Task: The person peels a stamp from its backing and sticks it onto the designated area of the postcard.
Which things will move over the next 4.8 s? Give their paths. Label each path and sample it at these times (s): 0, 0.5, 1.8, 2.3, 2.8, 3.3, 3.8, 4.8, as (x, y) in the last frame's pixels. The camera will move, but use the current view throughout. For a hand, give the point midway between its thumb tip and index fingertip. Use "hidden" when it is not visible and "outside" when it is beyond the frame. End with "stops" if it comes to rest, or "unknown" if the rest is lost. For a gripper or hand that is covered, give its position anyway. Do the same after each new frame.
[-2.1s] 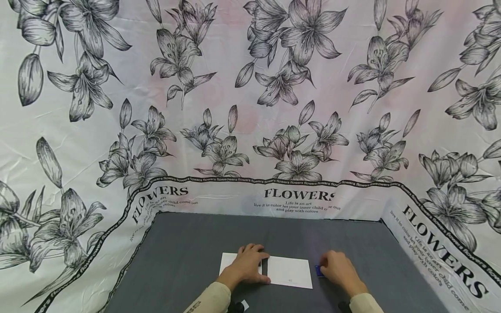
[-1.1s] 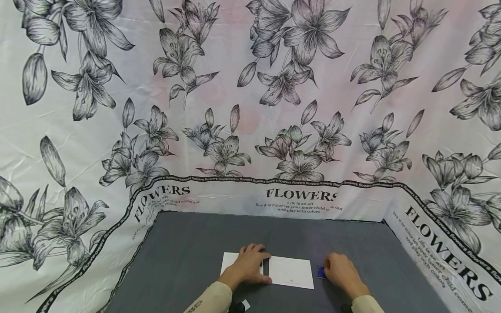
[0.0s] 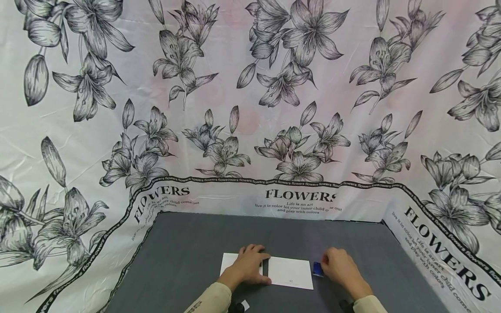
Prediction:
blue postage stamp: (318, 270) (313, 266) (299, 262) (296, 262) (289, 263) (287, 262) (287, 264) hidden
left hand: (275, 268) (275, 268) (279, 261) (289, 256) (293, 257) (290, 257) stops
right hand: (327, 263) (322, 261) (307, 257) (305, 257) (298, 258) (297, 259) (294, 260) (290, 259)

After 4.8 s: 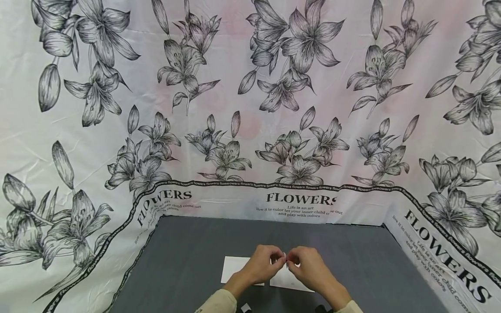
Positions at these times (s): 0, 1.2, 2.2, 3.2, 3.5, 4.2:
white stamp backing paper: hidden hidden (288, 261) (297, 265) (294, 273) (287, 290)
right hand: (291, 261) (290, 261) (295, 259) (305, 265) (303, 270) (296, 286)

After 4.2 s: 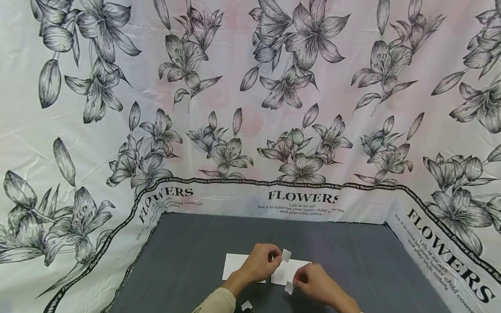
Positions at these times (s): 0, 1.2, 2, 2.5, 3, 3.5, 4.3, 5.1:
white stamp backing paper: (289, 288) (289, 303) stops
left hand: (285, 256) (285, 257) (286, 258) (286, 259) (287, 261) (288, 263) (291, 267) (290, 261)
right hand: (297, 284) (297, 296) (301, 292) (302, 281) (300, 273) (295, 268) (294, 269) (294, 265)

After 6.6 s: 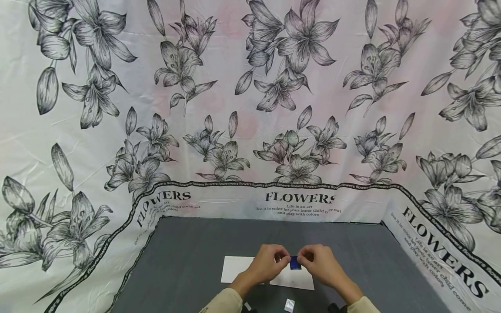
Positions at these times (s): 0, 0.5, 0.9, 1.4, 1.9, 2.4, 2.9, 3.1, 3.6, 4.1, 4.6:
blue postage stamp: (295, 263) (302, 260) (305, 261) (307, 263) (305, 264) stops
left hand: (294, 257) (301, 256) (303, 257) (305, 258) (304, 259) stops
right hand: (300, 259) (308, 256) (311, 256) (313, 258) (312, 260) (312, 262) stops

